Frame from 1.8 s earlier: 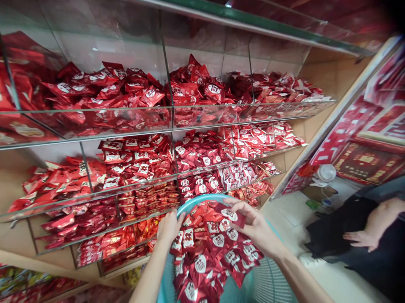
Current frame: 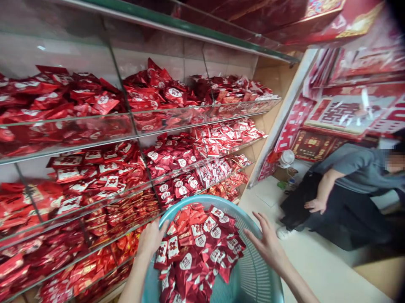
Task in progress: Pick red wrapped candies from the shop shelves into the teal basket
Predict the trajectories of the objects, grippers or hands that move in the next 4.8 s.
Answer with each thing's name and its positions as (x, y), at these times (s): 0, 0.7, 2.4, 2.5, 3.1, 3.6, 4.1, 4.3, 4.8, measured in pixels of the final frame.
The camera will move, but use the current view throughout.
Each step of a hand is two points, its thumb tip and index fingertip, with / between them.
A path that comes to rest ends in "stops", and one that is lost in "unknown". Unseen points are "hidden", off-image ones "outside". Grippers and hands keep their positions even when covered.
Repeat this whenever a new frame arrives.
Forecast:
teal plastic basket: (212, 265) (256, 269) (256, 226) (258, 223) (252, 223) (246, 216) stops
left hand: (168, 221)/(163, 225) (202, 218)/(195, 223) (213, 193)/(206, 204) (212, 193)/(206, 204) (211, 193)/(203, 204) stops
right hand: (245, 228)/(249, 213) (306, 245)/(299, 231) unknown

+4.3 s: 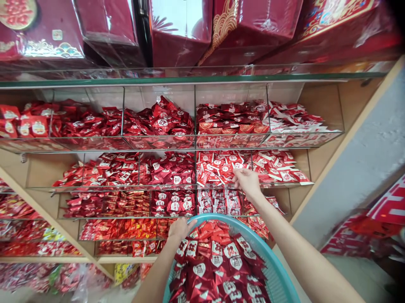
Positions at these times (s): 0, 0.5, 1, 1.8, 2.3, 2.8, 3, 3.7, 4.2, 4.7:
teal plastic basket: (229, 276) (229, 277) (232, 302) outside outside (233, 287) (233, 282) (232, 278) (231, 279) (233, 291)
red and white candy packet: (237, 175) (240, 178) (233, 209) outside outside hidden hidden hidden hidden hidden
red and white candy packet: hidden hidden hidden hidden hidden hidden hidden (204, 177) (217, 183) (225, 236)
right hand: (233, 169)/(234, 175) (237, 168)/(238, 174) (245, 206)/(244, 209) outside outside outside outside/(216, 299) (207, 184)/(202, 176) (221, 183)/(220, 181) (227, 233)/(224, 232)

